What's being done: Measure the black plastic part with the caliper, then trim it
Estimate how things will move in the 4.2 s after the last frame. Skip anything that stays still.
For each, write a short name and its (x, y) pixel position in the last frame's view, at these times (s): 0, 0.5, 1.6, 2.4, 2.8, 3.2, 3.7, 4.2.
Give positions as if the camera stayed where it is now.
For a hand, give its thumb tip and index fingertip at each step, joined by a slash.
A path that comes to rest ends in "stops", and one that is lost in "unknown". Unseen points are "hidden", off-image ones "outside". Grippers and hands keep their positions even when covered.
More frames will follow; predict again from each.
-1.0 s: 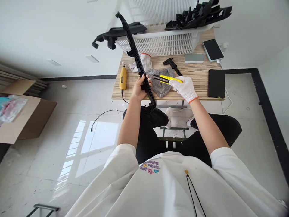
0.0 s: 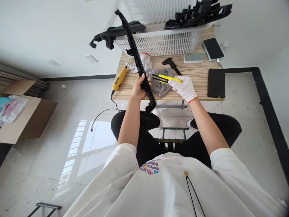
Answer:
long black plastic part: (137, 58) (136, 58) (136, 56) (138, 59) (139, 55) (145, 59) (146, 59) (150, 58)
yellow utility knife: (166, 79) (166, 78) (165, 78) (165, 81) (167, 80) (167, 81) (173, 82) (174, 78)
left hand: (146, 72)/(144, 75) (145, 72)/(145, 73) (146, 71)/(145, 72) (148, 73)/(147, 74) (149, 73)/(149, 73) (151, 72)/(151, 71) (151, 68)/(154, 68) (154, 66)/(156, 66)
right hand: (167, 80)/(172, 84) (168, 81)/(172, 84) (168, 80)/(171, 84) (167, 83)/(171, 86) (169, 82)/(173, 84) (169, 82)/(173, 85) (175, 86)/(178, 85) (176, 83)/(179, 83)

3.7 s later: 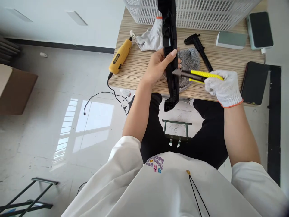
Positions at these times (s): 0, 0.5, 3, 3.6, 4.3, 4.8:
long black plastic part: (169, 30) (175, 29) hidden (172, 54) (173, 60) (176, 58)
yellow utility knife: (199, 75) (201, 69) (201, 75) (195, 84) (204, 76) (205, 75)
right hand: (202, 81)/(205, 80) (202, 77)/(207, 77) (203, 83)/(204, 81) (201, 85)/(204, 81) (206, 79)/(207, 78) (208, 79)/(209, 78)

